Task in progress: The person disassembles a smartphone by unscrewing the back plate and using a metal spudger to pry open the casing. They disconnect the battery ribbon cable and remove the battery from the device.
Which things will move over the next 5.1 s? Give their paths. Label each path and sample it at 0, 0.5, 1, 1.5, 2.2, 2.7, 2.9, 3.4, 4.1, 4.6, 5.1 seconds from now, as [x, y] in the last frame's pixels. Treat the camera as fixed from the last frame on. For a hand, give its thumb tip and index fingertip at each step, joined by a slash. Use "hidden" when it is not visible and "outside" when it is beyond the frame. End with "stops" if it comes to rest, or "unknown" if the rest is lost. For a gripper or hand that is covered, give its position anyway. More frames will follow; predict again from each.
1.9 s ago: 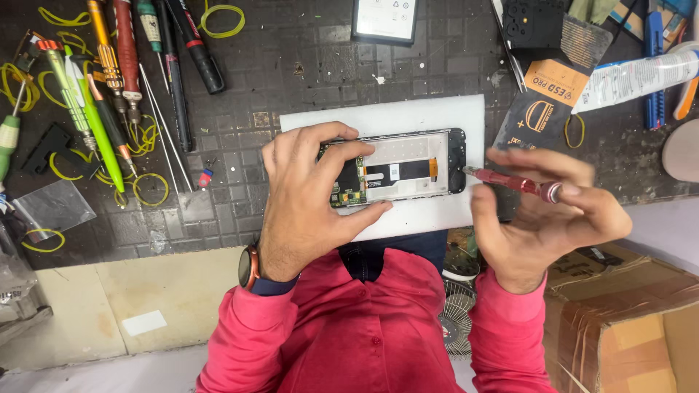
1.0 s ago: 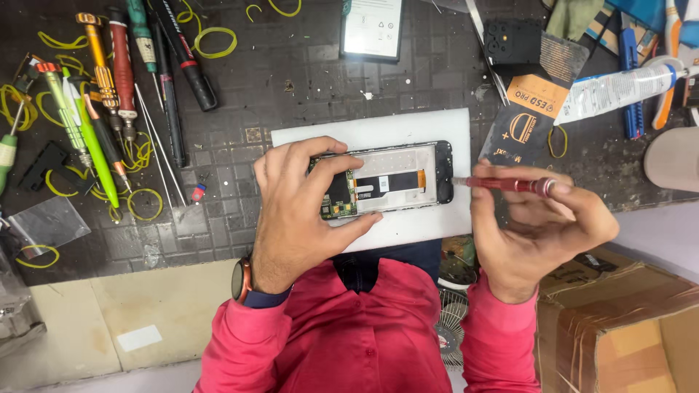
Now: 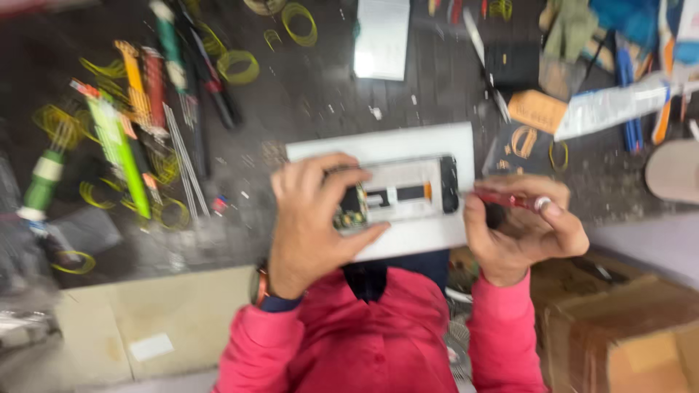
red precision screwdriver: [506, 200] [493, 257] [497, 244] [511, 248] [552, 263] [567, 251] [598, 242] [550, 257] [543, 264] [527, 267] [540, 267]
left hand: [383, 228]/[363, 181] [384, 277]/[365, 227] [384, 272]/[365, 217] [385, 274]/[364, 216] [407, 286]/[359, 206] [492, 269]/[482, 258] [440, 221]/[436, 215] [389, 154]/[393, 140] [422, 216]/[423, 187] [420, 220]/[422, 204] [420, 219]/[422, 203]
right hand: [471, 191]/[545, 206] [466, 250]/[531, 259] [480, 239]/[549, 246] [479, 242]/[561, 262] [512, 251]/[614, 270] [529, 244]/[653, 251] [559, 230]/[675, 257] [515, 243]/[620, 258] [507, 245]/[607, 272] [508, 254]/[570, 272] [516, 252]/[595, 278]

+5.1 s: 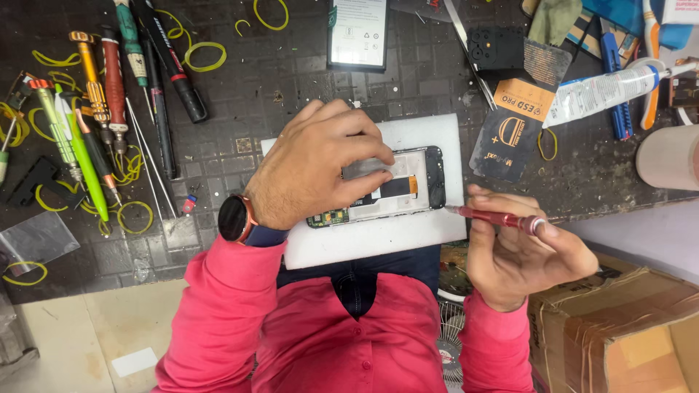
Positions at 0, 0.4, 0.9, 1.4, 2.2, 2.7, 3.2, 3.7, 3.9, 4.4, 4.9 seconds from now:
red precision screwdriver: [494, 217] [491, 214] [489, 215] [491, 214] [494, 211] [490, 215] [495, 203] [477, 156] [505, 177] [499, 208] [493, 219]
left hand: [382, 180]/[382, 163] [380, 179]/[381, 162] [380, 178]/[381, 161] [380, 178]/[381, 161] [382, 178]/[383, 161] [380, 180]/[381, 161] [381, 178]/[382, 159] [391, 182]/[390, 171] [363, 122]/[361, 117] [337, 106]/[332, 90] [372, 137]/[367, 116]
right hand: [474, 208]/[540, 219] [469, 206]/[540, 218] [470, 211]/[535, 219] [465, 205]/[542, 219] [469, 207]/[538, 217] [470, 208]/[536, 219] [468, 203]/[543, 210] [446, 158]/[547, 152] [477, 167]/[582, 170] [475, 200]/[556, 215] [466, 207]/[540, 228]

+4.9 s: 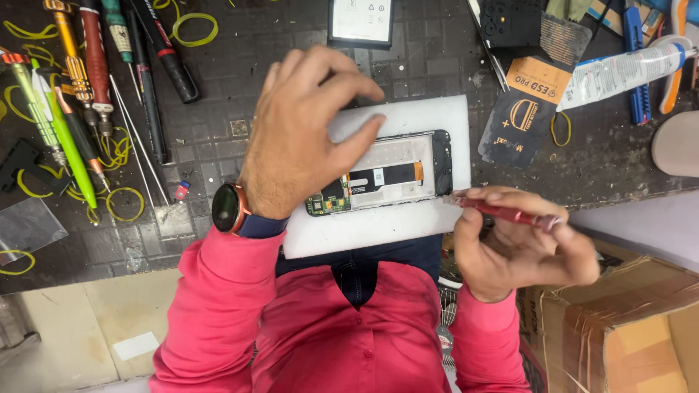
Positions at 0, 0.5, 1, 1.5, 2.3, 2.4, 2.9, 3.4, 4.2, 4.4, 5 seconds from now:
red precision screwdriver: [502, 212] [480, 220] [488, 210] [484, 216] [490, 206] [491, 211] [485, 212] [488, 209] [485, 214] [488, 209] [501, 172]
left hand: [375, 123]/[370, 99] [387, 155]/[383, 146] [383, 156]/[381, 147] [385, 157]/[382, 148] [384, 156]/[382, 147] [384, 156]/[380, 147] [384, 156]/[380, 147] [384, 154]/[380, 147] [383, 156]/[379, 147] [384, 155]/[380, 148] [406, 198]/[399, 169]
right hand: [474, 198]/[554, 223] [457, 204]/[519, 225] [468, 206]/[529, 219] [455, 204]/[534, 226] [461, 199]/[544, 205] [464, 203]/[539, 205] [456, 206]/[533, 218] [460, 200]/[541, 214] [460, 207]/[530, 221] [461, 202]/[539, 216] [466, 173]/[582, 169]

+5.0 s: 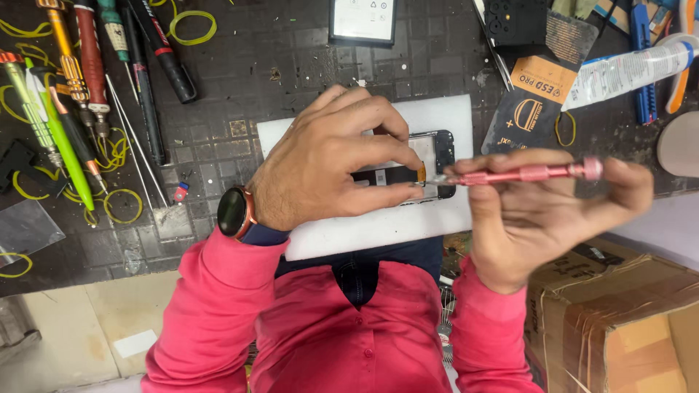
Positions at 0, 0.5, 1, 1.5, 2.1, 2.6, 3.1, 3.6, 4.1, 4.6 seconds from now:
red precision screwdriver: [513, 175] [543, 143] [525, 137] [521, 144] [523, 143] [503, 132] [502, 130] [514, 125] stops
left hand: [415, 200]/[409, 170] [376, 103]/[376, 86] [365, 105]/[366, 79] [383, 130]/[385, 110] [389, 143]/[390, 131] [389, 145]/[392, 134] stops
right hand: [477, 175]/[597, 173] [511, 137]/[614, 156] [500, 139]/[596, 148] [493, 135]/[569, 155] [497, 136]/[574, 157] [473, 126]/[554, 130] [478, 127]/[551, 129] [490, 131]/[564, 127] [480, 129]/[570, 120] [491, 129]/[572, 127]

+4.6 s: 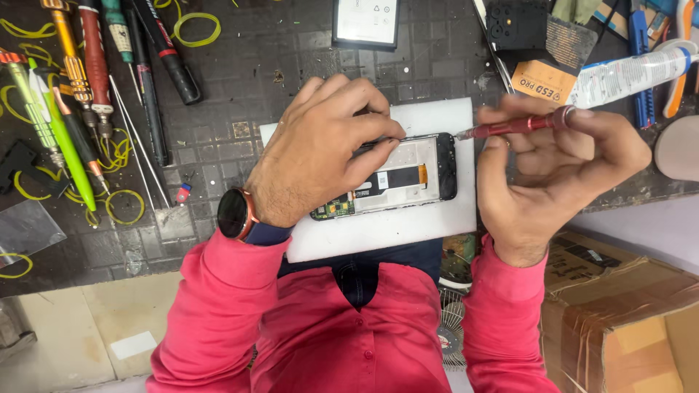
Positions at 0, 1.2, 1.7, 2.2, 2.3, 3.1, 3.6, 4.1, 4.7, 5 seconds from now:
red precision screwdriver: [514, 127] [517, 134] [514, 123] [543, 125] [543, 122] [512, 143] [507, 150] [554, 155] [480, 170] [471, 167]
left hand: [392, 146]/[395, 137] [391, 148]/[394, 139] [392, 146]/[395, 137] [402, 159]/[406, 138] [403, 157]/[403, 140] [414, 174]/[416, 145] [416, 174]/[412, 158] [368, 105]/[363, 96] [367, 104]/[363, 87] [377, 110]/[366, 98]
right hand: [492, 129]/[573, 128] [479, 133]/[575, 122] [482, 129]/[589, 124] [514, 128]/[631, 113] [513, 127]/[630, 109] [486, 142]/[593, 118] [481, 154]/[586, 123] [533, 147]/[658, 141] [419, 187]/[478, 145] [426, 171]/[469, 161]

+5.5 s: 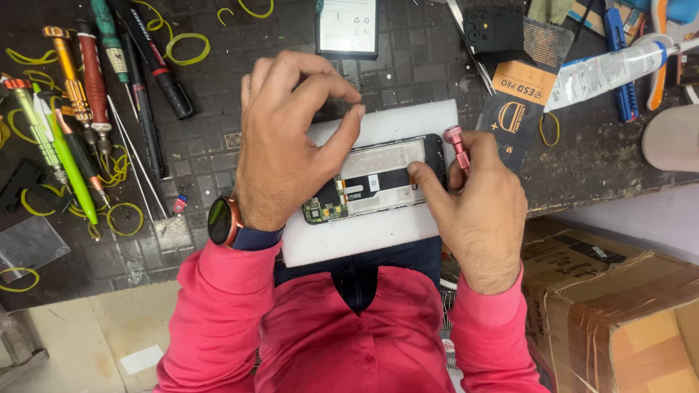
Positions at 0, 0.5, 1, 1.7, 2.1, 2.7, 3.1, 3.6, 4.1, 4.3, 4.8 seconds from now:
red precision screwdriver: [462, 158] [471, 157] [489, 157] [550, 133] [514, 100] [497, 87] [485, 98] [472, 112] stops
opened smartphone: [372, 179] [378, 189] [389, 187] [313, 192] [328, 169] [333, 162] [330, 161] [331, 163] [331, 161] [329, 164] [313, 174]
flat metal spudger: [467, 37] [467, 37] [467, 37] [467, 37] [467, 37] [471, 63] [455, 68] [541, 111] [572, 128] [547, 170] [476, 247]
left hand: [358, 113]/[347, 106] [367, 136]/[354, 137] [172, 159]/[192, 89] [271, 248]/[379, 157] [256, 183]/[373, 135] [271, 176]/[376, 148] [262, 175]/[376, 151] [258, 177]/[375, 154] [256, 173]/[377, 152] [256, 177]/[372, 161] [254, 218]/[357, 164]
right hand: [413, 164]/[454, 146] [425, 176]/[449, 170] [468, 188]/[448, 160] [543, 143]/[551, 125] [508, 97]/[528, 91] [485, 91]/[489, 77] [482, 90]/[494, 77] [525, 125]/[528, 108] [537, 166]/[520, 171] [506, 189]/[510, 183] [430, 244]/[454, 242]

